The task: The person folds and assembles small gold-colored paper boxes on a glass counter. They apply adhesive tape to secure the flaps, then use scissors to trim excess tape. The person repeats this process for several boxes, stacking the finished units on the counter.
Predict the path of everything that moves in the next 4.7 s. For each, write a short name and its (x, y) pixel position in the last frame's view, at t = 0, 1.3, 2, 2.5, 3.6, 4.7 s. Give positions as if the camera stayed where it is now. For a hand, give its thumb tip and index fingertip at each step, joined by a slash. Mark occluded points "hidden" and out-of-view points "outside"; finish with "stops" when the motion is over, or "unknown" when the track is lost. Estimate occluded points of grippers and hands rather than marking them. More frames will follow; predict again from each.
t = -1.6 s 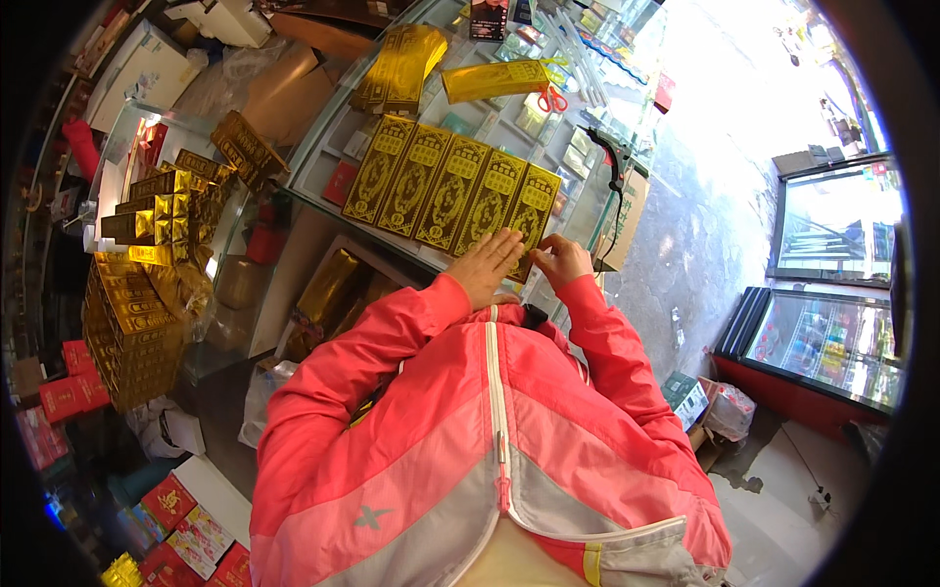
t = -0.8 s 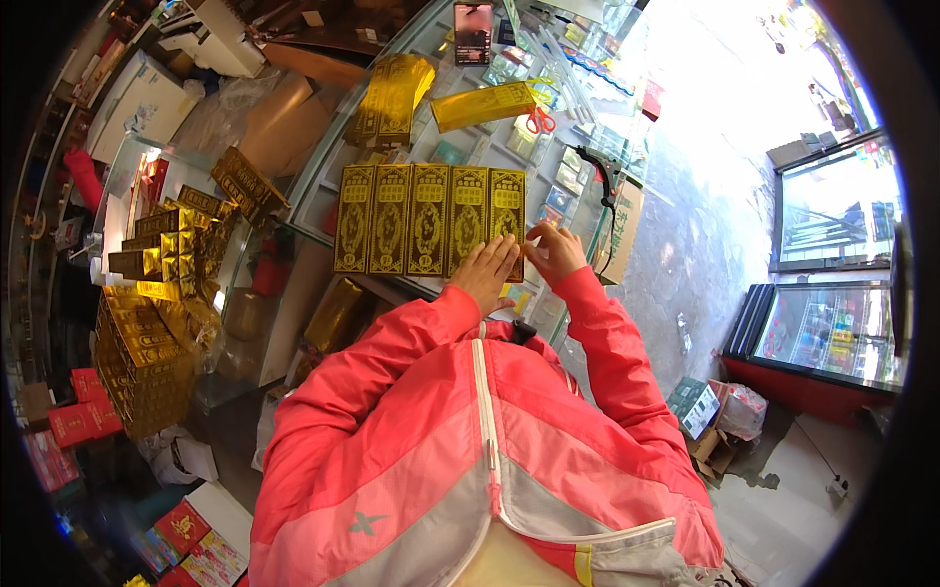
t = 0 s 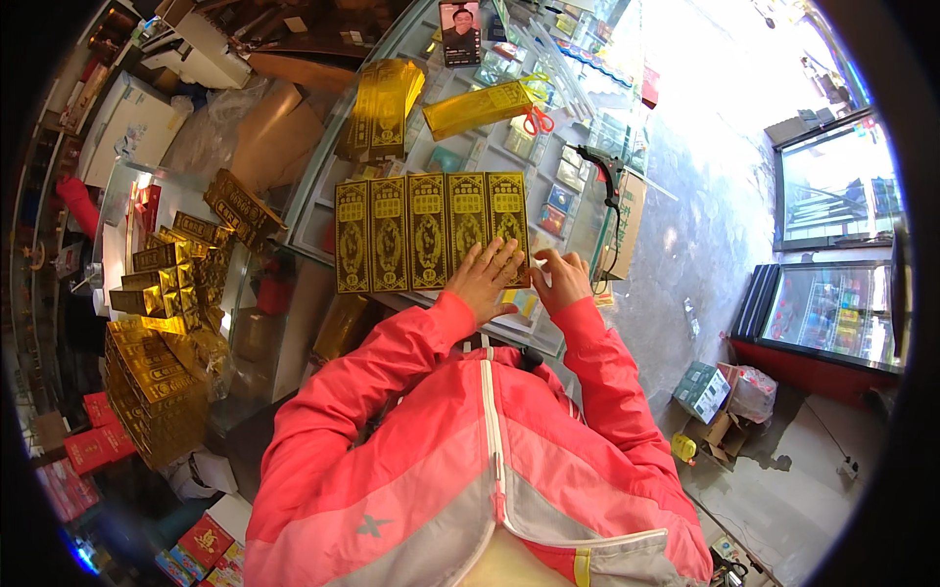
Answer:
row of five gold paper boxes: (429, 232) (427, 237) (427, 237) (423, 232) (409, 222) (409, 221)
red-handled scissors: (538, 116) hidden hidden (574, 247) (552, 283) (519, 291)
small roll of clear tape: hidden hidden (542, 262) (535, 256) (498, 237) (496, 236)
left hand: (514, 307)/(520, 253) (540, 267)/(541, 264) (547, 267)/(535, 260) (534, 262)/(522, 253) (504, 238)/(500, 242) (503, 237)/(500, 242)
right hand: (533, 271)/(537, 257) (532, 119)/(538, 117) (547, 105)/(553, 101) (575, 253)/(586, 246) (541, 309)/(566, 309) (517, 311)/(537, 309)

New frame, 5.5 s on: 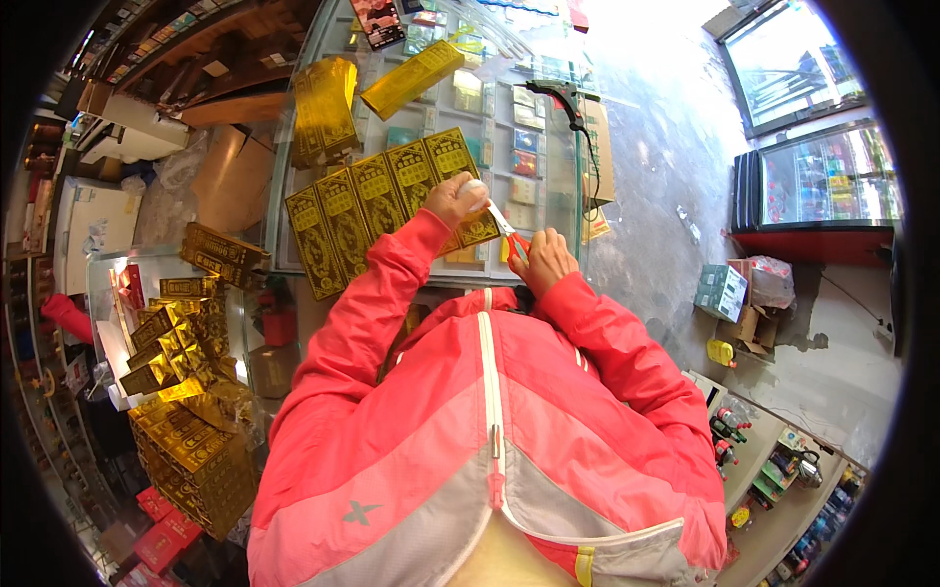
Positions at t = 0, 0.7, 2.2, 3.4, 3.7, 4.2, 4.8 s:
red-handled scissors: (511, 235) (505, 235) (504, 230) (534, 216) (529, 189) (489, 220) (489, 220)
small roll of clear tape: (473, 192) (472, 188) (465, 186) (452, 178) (450, 176) (460, 183) (470, 223)
left hand: (480, 189)/(478, 196) (480, 186)/(477, 193) (472, 181)/(475, 184) (450, 168)/(462, 177) (445, 163)/(460, 170) (457, 174)/(473, 180) (462, 241)/(463, 219)
right hand: (515, 259)/(536, 249) (516, 252)/(535, 240) (520, 245)/(539, 236) (538, 235)/(561, 223) (498, 199)/(513, 200) (502, 170)/(498, 167) (475, 219)/(475, 211)

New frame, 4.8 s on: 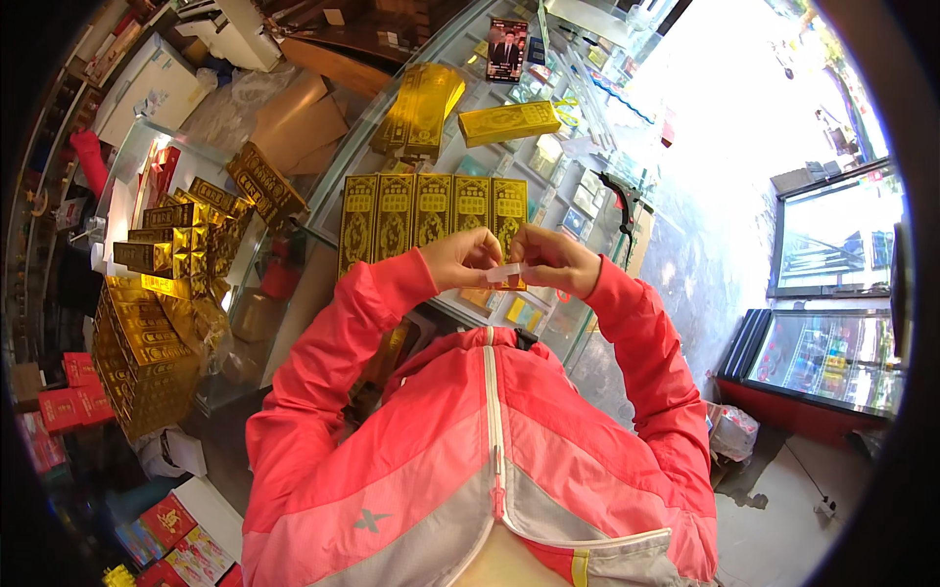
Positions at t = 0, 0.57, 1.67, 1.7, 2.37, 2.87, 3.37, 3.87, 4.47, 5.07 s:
left hand: (493, 285)/(501, 266) (471, 209)/(471, 185) (495, 216)/(517, 234) (497, 218)/(516, 233) (383, 202)/(375, 205) (351, 207)/(344, 210) (353, 204)/(346, 210) (358, 206)/(333, 192) (408, 228)/(363, 198) (407, 227)/(361, 198)
right hand: (517, 271)/(517, 265) (522, 224)/(529, 220) (566, 235)/(566, 237) (565, 235)/(565, 237) (537, 219)/(543, 211) (512, 209)/(525, 203) (511, 206)/(523, 203) (510, 209)/(523, 204) (533, 207)/(546, 209) (531, 216)/(544, 220)

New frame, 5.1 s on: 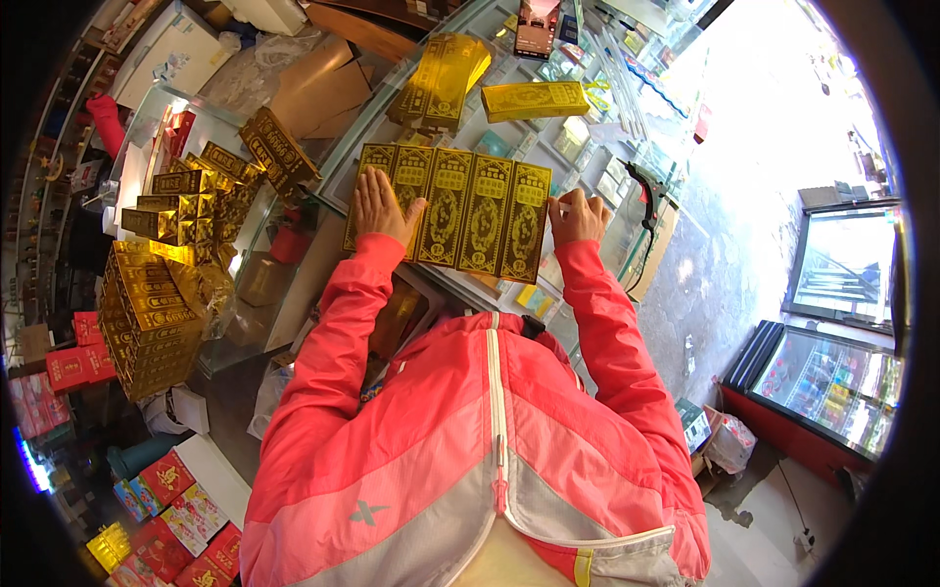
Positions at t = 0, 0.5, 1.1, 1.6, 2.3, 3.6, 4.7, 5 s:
row of five gold paper boxes: (445, 208) (450, 207) (441, 217) (505, 189) (459, 212) hidden (451, 219) (450, 217)
left hand: (421, 200)/(375, 168) (554, 257)/(543, 204) (353, 231)/(342, 235) (421, 252)/(437, 256) (437, 249)/(420, 224) unknown
right hand: (551, 200)/(565, 205) (551, 201)/(563, 204) (542, 204)/(548, 210) (605, 106)/(597, 80) (356, 177)/(350, 161) (557, 241)/(569, 237) (551, 237)/(558, 234) (552, 216)/(554, 217)

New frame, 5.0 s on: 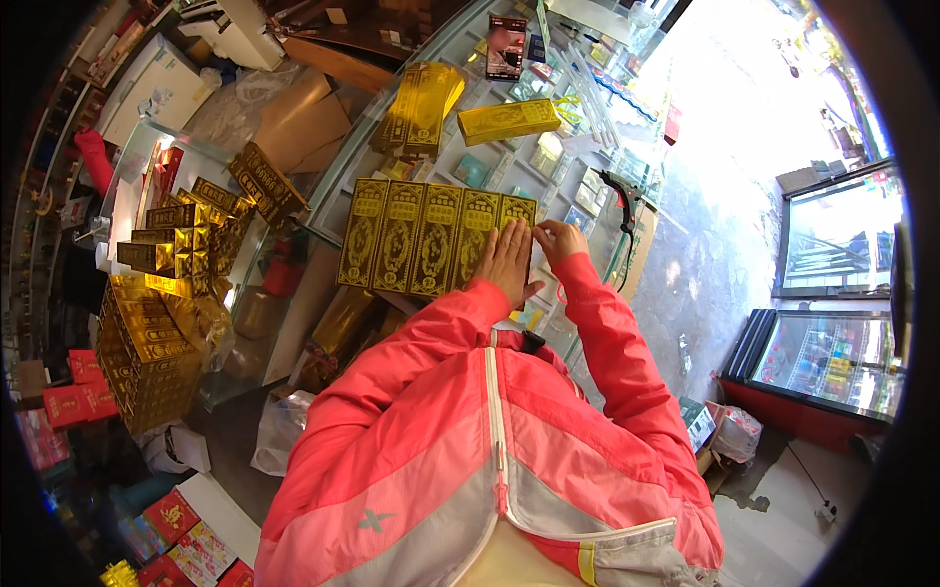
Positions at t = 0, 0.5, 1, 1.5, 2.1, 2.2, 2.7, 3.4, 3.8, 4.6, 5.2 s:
red-handled scissors: (562, 291) (568, 276) (571, 266) (582, 264) (578, 264) (567, 261) (557, 241) (553, 235) (555, 234) (555, 235) (578, 244)
left hand: (541, 284)/(523, 228) (531, 224)/(516, 197) (535, 223)/(518, 214) (533, 224)/(522, 216) (531, 216)/(524, 211) (531, 216)/(524, 210) (529, 216)/(521, 210) stops
right hand: (534, 231)/(536, 231) (517, 207)/(523, 196) (568, 278)/(581, 275) (579, 292)/(595, 283) (571, 294)/(589, 293) (556, 296)/(579, 296) (543, 270)/(566, 271) (547, 265)/(564, 269) (551, 266)/(570, 263) (557, 265)/(572, 260) (571, 271)/(592, 268)

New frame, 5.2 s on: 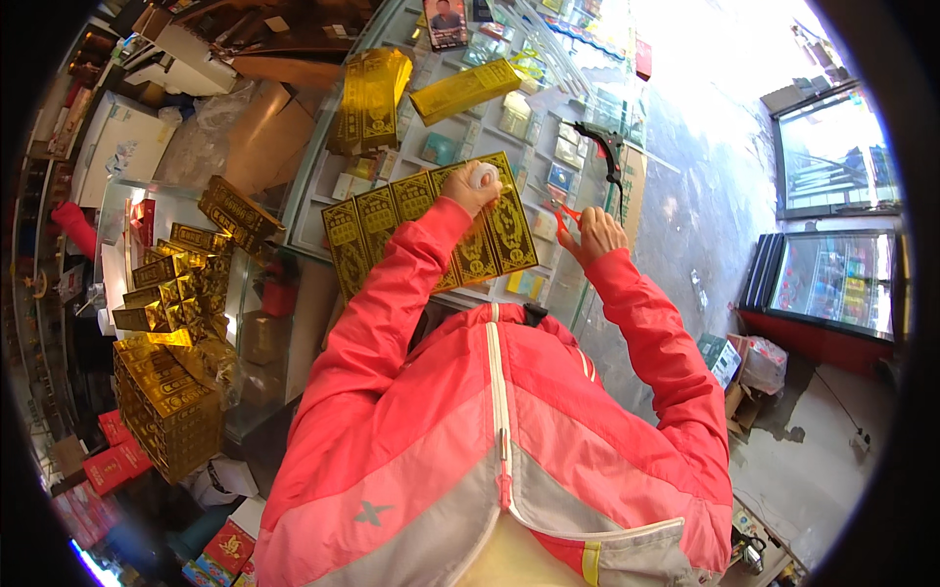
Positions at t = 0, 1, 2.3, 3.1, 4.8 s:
small roll of clear tape: (483, 176) (477, 175) (469, 171) (466, 169) (469, 177)
left hand: (501, 184)/(495, 178) (495, 182)/(488, 177) (488, 176)/(484, 168) (486, 172)/(474, 169) (477, 175)/(484, 169)
right hand: (563, 232)/(585, 226) (559, 221)/(576, 219) (563, 204)/(574, 204) (511, 179)/(524, 189) (527, 184)/(528, 173)

